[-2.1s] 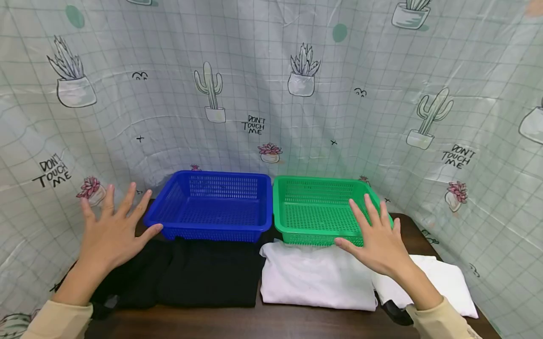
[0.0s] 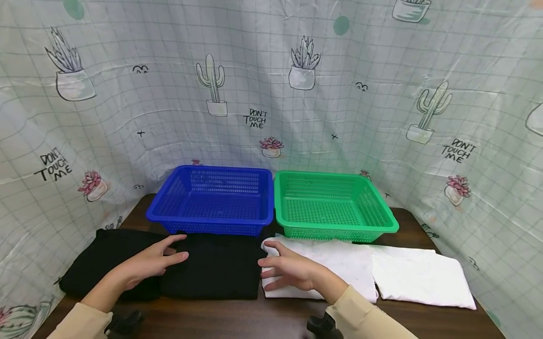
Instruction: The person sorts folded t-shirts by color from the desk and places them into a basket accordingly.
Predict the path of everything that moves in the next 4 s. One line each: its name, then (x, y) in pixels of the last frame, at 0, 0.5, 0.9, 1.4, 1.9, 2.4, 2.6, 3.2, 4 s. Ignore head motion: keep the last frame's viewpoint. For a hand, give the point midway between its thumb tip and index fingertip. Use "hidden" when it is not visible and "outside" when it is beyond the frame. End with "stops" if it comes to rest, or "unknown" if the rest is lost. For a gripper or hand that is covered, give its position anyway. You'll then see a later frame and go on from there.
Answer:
folded black t-shirt: (212, 266) (212, 266) (212, 266) (211, 266) (206, 264) (208, 206) (211, 189) (213, 184) (215, 195)
left hand: (191, 241) (191, 244) (194, 247) (193, 249) (185, 239) (185, 185) (189, 170) (197, 171) (198, 183)
right hand: (264, 251) (254, 251) (245, 251) (242, 251) (241, 247) (247, 193) (248, 179) (245, 179) (243, 189)

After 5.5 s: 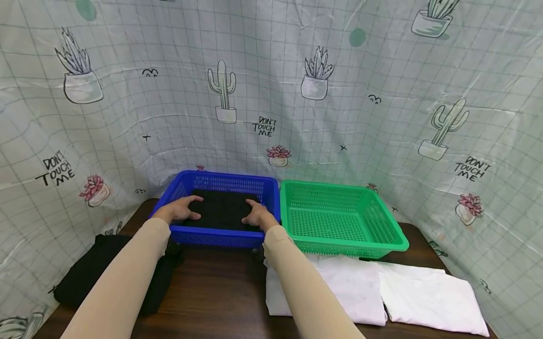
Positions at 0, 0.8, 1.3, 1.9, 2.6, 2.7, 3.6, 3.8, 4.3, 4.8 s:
folded black t-shirt: (102, 266) (102, 266) (102, 266) (102, 266) (102, 266) (102, 266) (145, 274) (146, 274) (148, 276) (148, 269)
left hand: (205, 207) (205, 208) (203, 202) (145, 208) (112, 251) (113, 252) (129, 261) (130, 262) (132, 264) (127, 253)
right hand: (247, 209) (247, 208) (246, 202) (223, 214) (193, 258) (192, 260) (186, 256) (185, 257) (185, 259) (191, 249)

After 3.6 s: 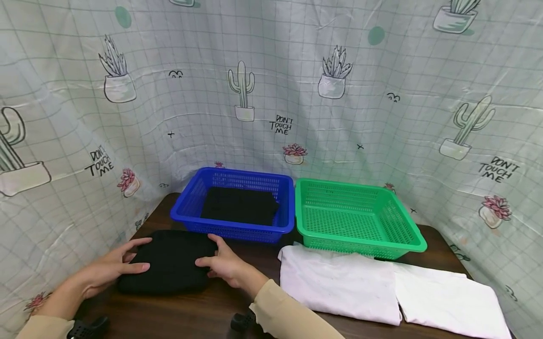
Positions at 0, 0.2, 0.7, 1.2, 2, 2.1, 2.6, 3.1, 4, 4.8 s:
folded black t-shirt: (167, 262) (167, 262) (170, 266) (172, 258) (231, 200) (235, 195) (242, 189) (241, 195) (239, 202) (240, 203)
left hand: (154, 249) (155, 250) (157, 252) (153, 240) (211, 183) (215, 180) (224, 176) (226, 183) (226, 197) (226, 199)
right hand: (205, 247) (204, 248) (204, 249) (211, 240) (262, 189) (265, 186) (268, 183) (264, 189) (259, 200) (259, 202)

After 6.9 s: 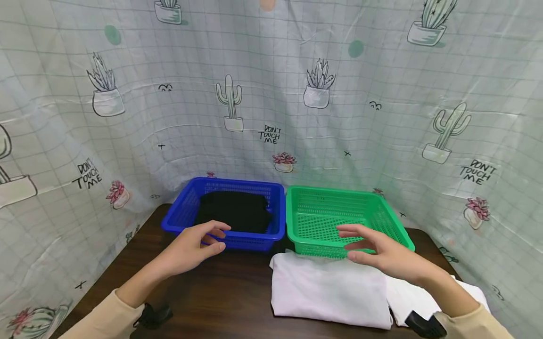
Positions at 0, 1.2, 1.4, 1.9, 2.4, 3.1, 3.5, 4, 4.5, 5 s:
folded white t-shirt: (330, 289) (330, 289) (336, 289) (336, 291) (334, 292) (332, 294) (337, 292) (355, 261) (359, 216) (349, 216)
left hand: (232, 235) (287, 268) (292, 268) (297, 270) (301, 273) (298, 275) (300, 271) (313, 237) (323, 200) (319, 203)
right hand: (342, 240) (380, 276) (373, 274) (363, 272) (357, 275) (356, 278) (361, 276) (383, 246) (387, 204) (371, 208)

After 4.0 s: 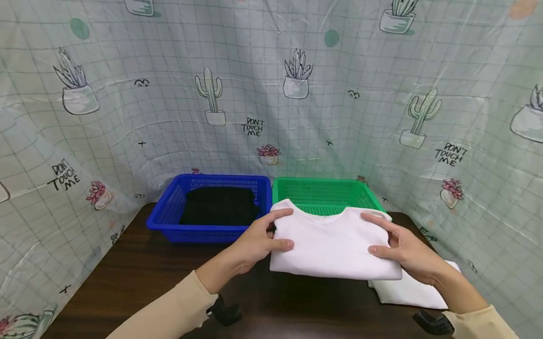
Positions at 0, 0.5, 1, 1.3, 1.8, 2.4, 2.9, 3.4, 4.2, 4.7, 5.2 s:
folded white t-shirt: (333, 243) (339, 202) (332, 204) (327, 206) (327, 210) stops
left hand: (296, 225) (307, 190) (304, 194) (304, 196) (303, 202) (304, 210) (305, 211) (306, 210) (308, 207) (312, 195) (349, 224)
right hand: (364, 230) (368, 191) (354, 196) (350, 199) (347, 204) (347, 208) (347, 211) (348, 212) (352, 207) (375, 203) (431, 234)

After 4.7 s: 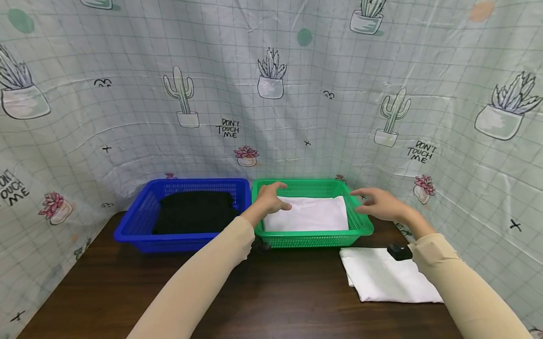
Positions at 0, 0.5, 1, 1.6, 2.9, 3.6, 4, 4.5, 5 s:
folded white t-shirt: (391, 275) (391, 275) (391, 275) (399, 271) (374, 264) (320, 221) (302, 203) (298, 205) (297, 209)
left hand: (291, 196) (326, 225) (348, 262) (359, 263) (359, 257) (314, 207) (293, 195) (287, 199) (285, 205)
right hand: (353, 202) (405, 230) (423, 257) (420, 262) (402, 250) (363, 202) (337, 191) (328, 198) (326, 203)

